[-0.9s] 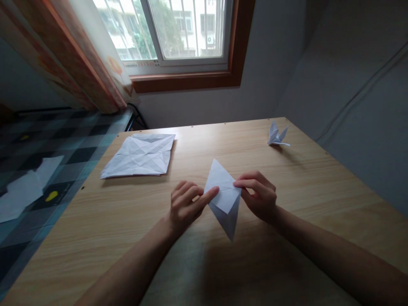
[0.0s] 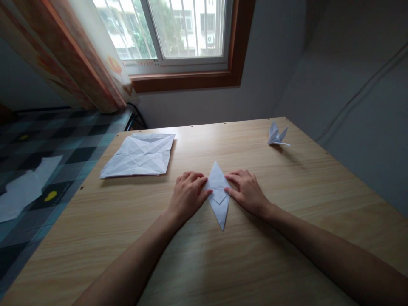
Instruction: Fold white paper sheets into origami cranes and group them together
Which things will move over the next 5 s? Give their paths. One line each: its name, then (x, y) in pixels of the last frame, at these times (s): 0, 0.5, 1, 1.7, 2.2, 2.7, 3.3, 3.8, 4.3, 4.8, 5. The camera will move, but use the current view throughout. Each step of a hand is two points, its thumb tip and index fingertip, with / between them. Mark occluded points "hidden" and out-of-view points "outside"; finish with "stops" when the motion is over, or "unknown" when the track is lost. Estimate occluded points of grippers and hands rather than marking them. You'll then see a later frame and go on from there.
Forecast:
left hand: (210, 191)/(208, 182) (210, 190)/(209, 182) (207, 189)/(206, 189) (224, 210)/(213, 201) (206, 196)/(217, 197) (218, 205)/(219, 203) (220, 198)/(213, 204) (217, 197)/(222, 195) (215, 201)/(217, 199) (219, 202)/(222, 197) (218, 203)/(223, 195)
right hand: (225, 188)/(223, 180) (224, 189)/(223, 179) (227, 188)/(227, 184) (233, 195)/(225, 196) (228, 208)/(228, 209) (224, 205)/(222, 202) (230, 195)/(234, 200) (229, 194)/(228, 197) (234, 197)/(238, 204) (228, 183)/(223, 177) (229, 183)/(222, 177)

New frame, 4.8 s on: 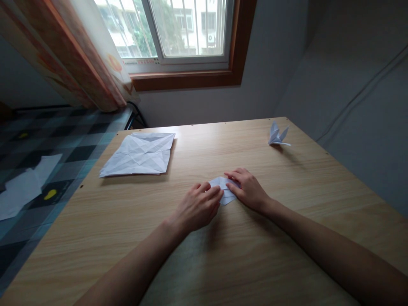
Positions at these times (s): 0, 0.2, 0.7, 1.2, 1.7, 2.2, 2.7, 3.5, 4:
left hand: (218, 202)/(222, 197) (218, 202)/(223, 195) (218, 201)/(223, 194) (218, 202)/(223, 192) (218, 201)/(223, 194) (218, 201)/(221, 197) (214, 193)/(216, 176) (219, 206)/(217, 202) (217, 196)/(212, 202)
right hand: (228, 183)/(223, 176) (229, 183)/(222, 176) (230, 185)/(225, 187) (227, 193)/(222, 190) (237, 191)/(232, 193) (229, 186)/(226, 180) (229, 189)/(225, 190) (229, 201)/(230, 206) (228, 193)/(231, 198)

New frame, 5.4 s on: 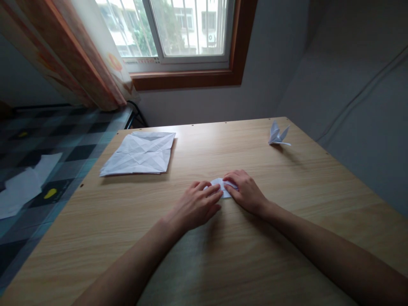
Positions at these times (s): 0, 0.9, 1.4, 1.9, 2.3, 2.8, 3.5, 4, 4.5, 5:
partly folded white paper crane: (222, 188) (223, 191) (222, 192) (221, 193) (218, 185) (217, 187) (217, 183) (217, 183) (215, 178) (209, 176)
left hand: (218, 206)/(223, 195) (220, 203)/(222, 197) (218, 199)/(220, 196) (216, 197)/(218, 193) (213, 185)/(203, 173) (217, 186)/(213, 191) (218, 186)/(212, 187) (217, 186)/(214, 190) (216, 185)/(217, 189) unknown
right hand: (227, 185)/(223, 184) (229, 190)/(223, 192) (232, 193)/(229, 197) (225, 190)/(219, 178) (221, 184)/(220, 183) (219, 183)/(219, 185) (220, 183)/(227, 179) (220, 185)/(225, 177) (222, 187)/(220, 185) (219, 191)/(214, 189)

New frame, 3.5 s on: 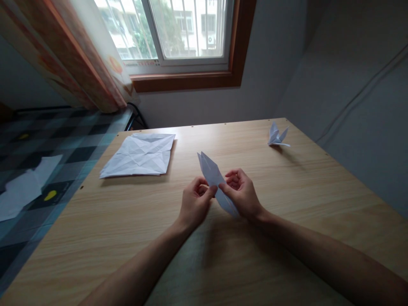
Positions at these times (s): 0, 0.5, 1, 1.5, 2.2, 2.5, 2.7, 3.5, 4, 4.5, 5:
partly folded white paper crane: (217, 184) (217, 185) (214, 179) (208, 177) (208, 179) (211, 187) (208, 184) (216, 199) (217, 192) stops
right hand: (219, 185)/(226, 180) (219, 186)/(225, 178) (221, 188)/(220, 187) (219, 193)/(214, 191) (223, 187)/(215, 185) (217, 188)/(222, 186) (213, 194)/(216, 197) (215, 190)/(221, 193) (221, 187)/(223, 185) (228, 191)/(222, 184) (221, 188)/(226, 181)

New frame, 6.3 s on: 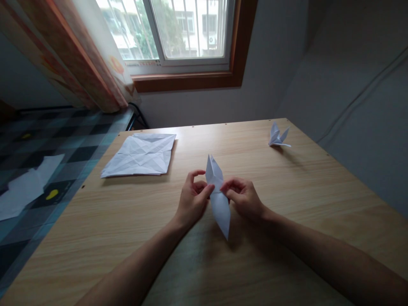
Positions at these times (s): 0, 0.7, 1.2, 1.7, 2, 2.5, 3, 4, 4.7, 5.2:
partly folded white paper crane: (217, 194) (219, 187) (218, 177) (217, 179) (217, 180) (218, 181) (218, 178) (218, 181) (218, 179) (214, 187)
left hand: (215, 185)/(206, 175) (216, 192)/(217, 187) (217, 190)/(207, 190) (216, 189)/(209, 194) (217, 190)/(208, 194) (218, 190)/(209, 172) (221, 193)/(216, 194) (224, 197)/(220, 191) (215, 189)/(206, 186) (217, 190)/(211, 189)
right hand: (222, 190)/(221, 190) (223, 192)/(221, 184) (221, 188)/(227, 179) (221, 192)/(226, 180) (221, 193)/(225, 181) (218, 192)/(223, 188) (217, 193)/(221, 189) (216, 204)/(221, 194) (222, 189)/(229, 181) (216, 202)/(219, 191)

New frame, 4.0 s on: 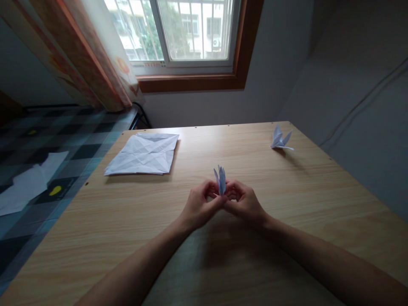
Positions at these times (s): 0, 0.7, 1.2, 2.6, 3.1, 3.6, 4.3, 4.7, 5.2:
partly folded white paper crane: (221, 182) (221, 180) (217, 188) (221, 188) (221, 195) (221, 197) stops
left hand: (226, 198)/(222, 192) (218, 190)/(209, 187) (220, 191)/(214, 190) (225, 198)/(216, 183) (226, 201)/(217, 188) (227, 204)/(218, 191) (219, 191)/(215, 187) (219, 191)/(215, 189) (228, 202)/(218, 190)
right hand: (219, 205)/(224, 195) (224, 190)/(231, 183) (218, 203)/(221, 192) (227, 194)/(229, 182) (228, 189)/(232, 183) (229, 187)/(234, 180) (229, 189)/(232, 182) (229, 192)/(230, 182) (226, 189)/(229, 185)

